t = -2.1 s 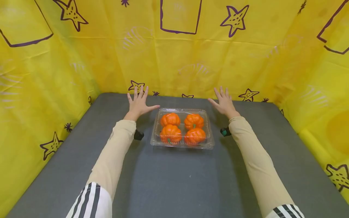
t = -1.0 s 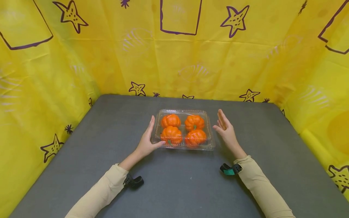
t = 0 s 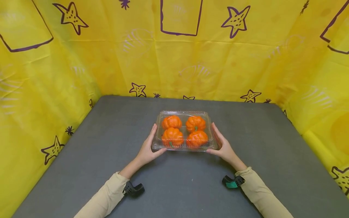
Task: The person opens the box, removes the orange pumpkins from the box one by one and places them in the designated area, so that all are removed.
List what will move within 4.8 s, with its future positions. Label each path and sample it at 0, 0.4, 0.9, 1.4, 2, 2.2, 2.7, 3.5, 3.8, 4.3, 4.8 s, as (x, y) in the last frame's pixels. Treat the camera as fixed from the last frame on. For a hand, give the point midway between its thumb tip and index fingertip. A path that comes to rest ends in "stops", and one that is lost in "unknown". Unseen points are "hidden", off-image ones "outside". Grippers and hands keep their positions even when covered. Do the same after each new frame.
clear plastic clamshell box: (184, 131) (184, 132) (184, 131) (184, 131) (185, 131) (184, 131) (185, 131) (185, 131) (185, 130) (185, 128) (185, 124)
right hand: (208, 139) (207, 139) (207, 140) (207, 139) (207, 140) (207, 139) (208, 139) (209, 138) (210, 136) (213, 127) (212, 117)

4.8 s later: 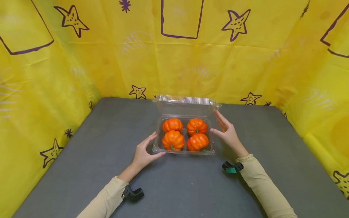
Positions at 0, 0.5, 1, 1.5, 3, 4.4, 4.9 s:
right hand: (212, 120) (212, 110) (209, 108) (206, 109) (208, 110) (209, 128) (203, 142)

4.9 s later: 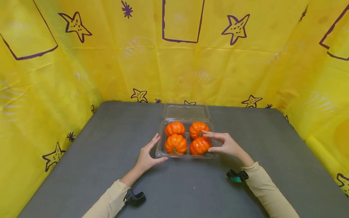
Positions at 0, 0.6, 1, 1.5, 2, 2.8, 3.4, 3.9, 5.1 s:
small orange pumpkin: (201, 146) (198, 146) (198, 145) (196, 145) (198, 143) (200, 140) (201, 139) (205, 138) (215, 131)
right hand: (204, 145) (202, 149) (202, 146) (199, 146) (202, 146) (203, 142) (205, 140) (209, 137) (220, 130)

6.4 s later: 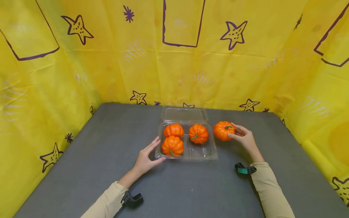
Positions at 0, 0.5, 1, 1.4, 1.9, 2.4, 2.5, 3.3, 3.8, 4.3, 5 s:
right hand: (229, 129) (231, 132) (230, 134) (230, 135) (230, 135) (234, 126) (234, 125) (224, 127) (212, 127) (199, 132) (199, 135)

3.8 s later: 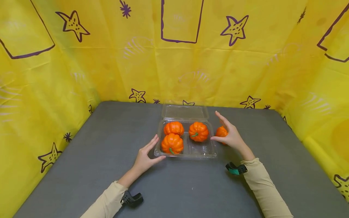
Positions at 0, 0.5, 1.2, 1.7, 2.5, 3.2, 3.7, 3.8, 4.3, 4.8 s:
right hand: (212, 126) (199, 130) (199, 133) (199, 133) (199, 135) (200, 135) (201, 135) (202, 135) (204, 133) (207, 132)

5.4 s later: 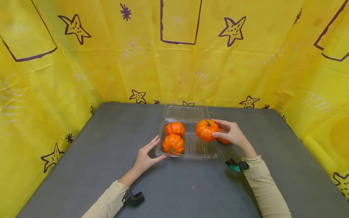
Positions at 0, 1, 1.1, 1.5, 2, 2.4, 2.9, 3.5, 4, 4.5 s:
small orange pumpkin: (207, 130) (225, 125) (226, 124) (234, 122) (243, 122) (251, 122) (251, 129) (249, 133) (248, 135) (247, 135)
right hand: (211, 128) (231, 122) (233, 122) (241, 120) (251, 120) (258, 121) (258, 128) (255, 132) (254, 133) (253, 133)

